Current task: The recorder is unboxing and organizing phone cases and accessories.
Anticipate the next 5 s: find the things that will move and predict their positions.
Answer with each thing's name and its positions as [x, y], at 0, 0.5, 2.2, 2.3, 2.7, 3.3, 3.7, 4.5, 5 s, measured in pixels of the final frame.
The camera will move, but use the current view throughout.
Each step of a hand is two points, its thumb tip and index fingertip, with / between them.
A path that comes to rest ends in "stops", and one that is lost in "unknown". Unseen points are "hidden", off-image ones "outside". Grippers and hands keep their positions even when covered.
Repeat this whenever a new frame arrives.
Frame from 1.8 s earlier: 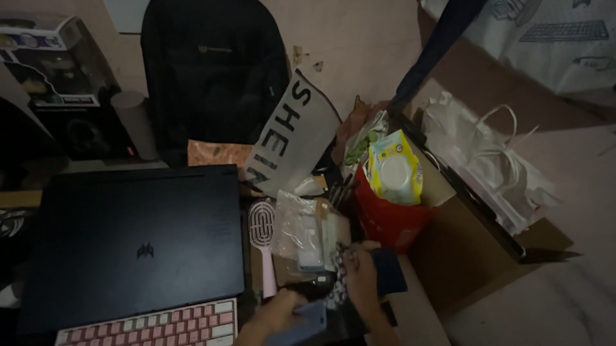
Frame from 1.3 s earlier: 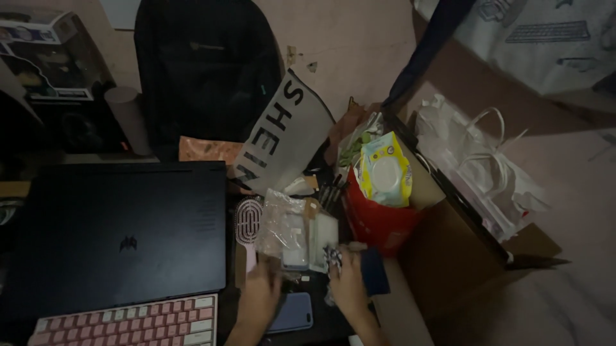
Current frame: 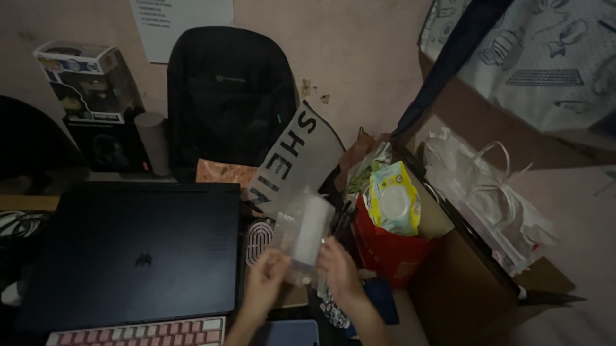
lavender phone case in clear sleeve: [310, 233] [307, 233] [317, 213] [317, 213] [329, 209] [339, 222] [332, 244] [346, 219] [334, 203]
pink phone case in clear bag: [288, 245] [284, 261] [297, 260] [296, 259] [287, 250] [292, 250] [287, 244] [297, 224] [296, 246]
left hand: [289, 258]/[290, 260] [289, 225]/[271, 207] [292, 220]/[304, 218] [294, 223]/[304, 222] [275, 225]/[274, 222] [280, 274]/[279, 241] [280, 235]/[281, 230] [275, 215]/[275, 220] [284, 234]/[282, 242]
right hand: [332, 238]/[317, 239] [312, 256]/[291, 249] [344, 225]/[339, 224] [352, 220]/[340, 219] [360, 220]/[355, 219] [364, 234]/[363, 231] [360, 245]/[358, 243] [369, 228]/[372, 220] [372, 208]/[368, 202]

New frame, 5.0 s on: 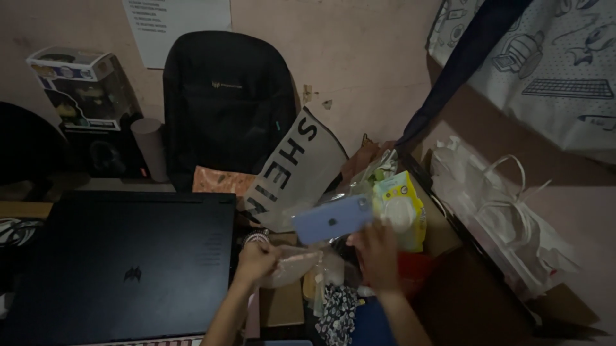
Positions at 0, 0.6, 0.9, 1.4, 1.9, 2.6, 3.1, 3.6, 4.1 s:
lavender phone case in clear sleeve: [332, 221] [313, 235] [314, 237] [307, 237] [299, 238] [304, 249] [322, 254] [361, 214] [354, 211]
pink phone case in clear bag: [292, 264] [287, 267] [286, 271] [300, 262] [294, 262] [289, 269] [312, 265] [304, 255] [297, 256]
left hand: [280, 250]/[277, 259] [275, 253]/[276, 252] [275, 252]/[275, 254] [272, 251]/[273, 253] [275, 246]/[279, 247] [284, 257]/[285, 250] [310, 286]/[304, 231] [315, 280]/[298, 231] [311, 271]/[286, 232]
right hand: [373, 227]/[370, 220] [350, 230]/[341, 221] [350, 230]/[344, 218] [335, 232]/[327, 213] [329, 238]/[313, 218] [329, 237]/[319, 229] [342, 242]/[337, 239] [385, 212]/[386, 207] [381, 223]/[390, 214]

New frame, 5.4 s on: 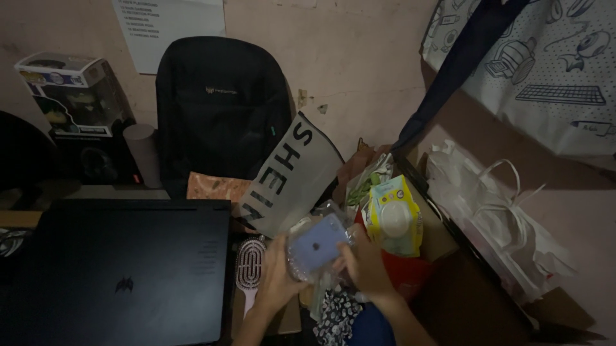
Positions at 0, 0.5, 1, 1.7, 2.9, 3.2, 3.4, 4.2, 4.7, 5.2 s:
lavender phone case in clear sleeve: [318, 245] [315, 236] [310, 235] [309, 247] [302, 246] [296, 249] [286, 255] [293, 267] [288, 284] [290, 285]
pink phone case in clear bag: [300, 259] [288, 265] [285, 269] [294, 283] [291, 265] [288, 267] [290, 274] [299, 306] [289, 302] [290, 300]
left hand: [317, 284]/[286, 231] [312, 274]/[308, 285] [306, 272]/[318, 284] [279, 241]/[273, 245] [301, 271]/[286, 271] [297, 279]/[296, 286] [291, 272]/[297, 274] [292, 278]/[294, 274] [280, 261]/[276, 273] [276, 257]/[274, 260]
right hand: [341, 245]/[340, 243] [335, 237]/[335, 230] [320, 235]/[323, 230] [329, 245]/[328, 242] [309, 248]/[308, 230] [302, 252]/[304, 237] [292, 267]/[295, 250] [301, 267]/[303, 266] [297, 265]/[296, 259] [303, 271]/[283, 250]

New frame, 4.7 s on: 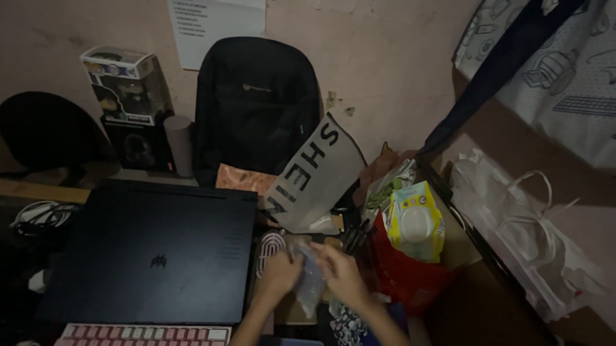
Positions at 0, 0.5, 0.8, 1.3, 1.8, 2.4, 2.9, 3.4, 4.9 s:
blue phone case: [296, 342] [296, 342] [296, 342] outside [337, 321] [373, 256] [333, 258] hidden hidden
lavender phone case in clear sleeve: [308, 279] [310, 279] [316, 277] [319, 275] [317, 273] [317, 278] [315, 289] [312, 292] [311, 287]
pink phone case in clear bag: [308, 296] [309, 294] [310, 289] [314, 287] [312, 283] [313, 288] [312, 297] stops
left hand: [302, 256]/[297, 267] [298, 251]/[296, 254] [309, 246]/[300, 258] [312, 249]/[306, 249] [308, 249]/[300, 251] [306, 253]/[301, 246] [308, 265]/[302, 249] [310, 263]/[303, 260] [308, 283]/[303, 253]
right hand: [318, 260]/[318, 255] [324, 267]/[306, 244] [334, 288]/[344, 269] outside/[322, 340] [351, 315]/[347, 311] [407, 252]/[407, 243] [355, 249]/[353, 244] [324, 270]/[318, 262] [355, 278]/[355, 285]

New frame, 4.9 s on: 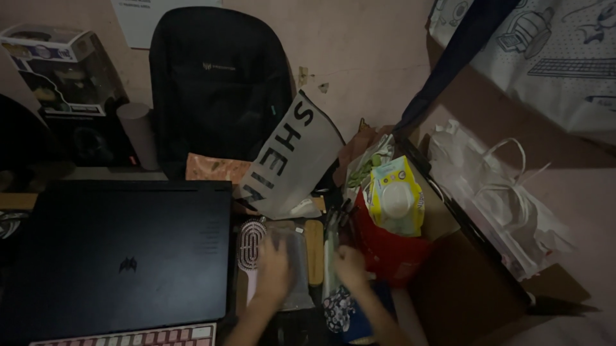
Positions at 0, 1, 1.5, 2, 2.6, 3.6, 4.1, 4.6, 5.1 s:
pink phone case in clear bag: [292, 281] [286, 293] stops
green phone case in clear sleeve: [332, 255] [306, 238] [293, 235] [292, 237] [272, 246] [285, 257] [288, 258] [283, 246] [249, 213]
white foam insert: hidden hidden hidden [322, 261] [320, 262] [306, 244] [312, 246] [352, 210] [345, 192]
empty clear plastic sleeve: hidden [334, 251] [339, 245] [344, 215] [271, 233] [281, 244] [288, 243] [335, 201] [327, 187]
left hand: [288, 266]/[280, 237] [302, 234]/[303, 225] [287, 232]/[288, 225] [287, 232]/[287, 222] [266, 234]/[259, 222] [290, 244]/[286, 233] [299, 257]/[291, 237] [278, 229]/[282, 228] [241, 201]/[242, 199]
right hand: [335, 255]/[335, 261] [338, 255]/[341, 239] [348, 246]/[350, 246] [358, 216]/[354, 218] [323, 236]/[334, 238] [316, 234]/[312, 232] [323, 234]/[317, 241] [357, 206]/[350, 206] [350, 206]/[344, 201]

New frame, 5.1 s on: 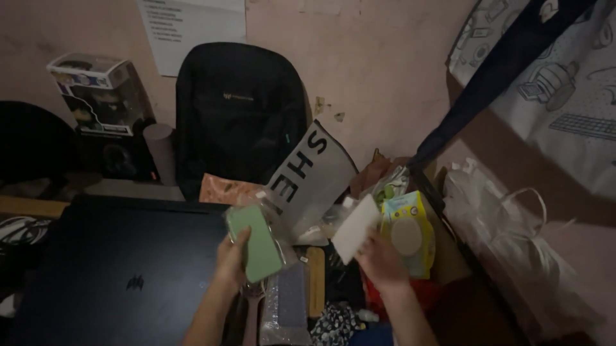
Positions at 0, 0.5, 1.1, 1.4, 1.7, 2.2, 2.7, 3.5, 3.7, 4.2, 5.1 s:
green phone case in clear sleeve: [255, 242] [290, 266] [295, 274] [295, 275] [330, 258] [277, 287] [269, 293] [280, 308] [284, 310] [281, 320] [281, 320]
white foam insert: [355, 229] [318, 245] [303, 267] [299, 268] [339, 251] [309, 283] [306, 279] [301, 286] [309, 276] [340, 276] [282, 281]
empty clear plastic sleeve: [337, 221] [298, 239] [298, 249] [301, 248] [303, 248] [282, 275] [279, 278] [275, 283] [278, 280] [285, 285] [290, 302]
left hand: [248, 230]/[250, 226] [279, 252]/[285, 255] [285, 251]/[293, 254] [302, 263]/[298, 256] [293, 256]/[287, 245] [278, 259]/[273, 257] [281, 279]/[281, 279] [270, 282]/[267, 285] [266, 276]/[262, 282] [284, 288]/[282, 296] [277, 300]/[262, 286]
right hand: [359, 245]/[353, 238] [329, 237]/[325, 238] [312, 258]/[311, 258] [307, 257]/[325, 238] [342, 250]/[346, 243] [319, 274]/[315, 272] [312, 273]/[308, 275] [311, 275]/[320, 280] [296, 288]/[324, 277] [342, 279]/[338, 281] [288, 291]/[301, 279]

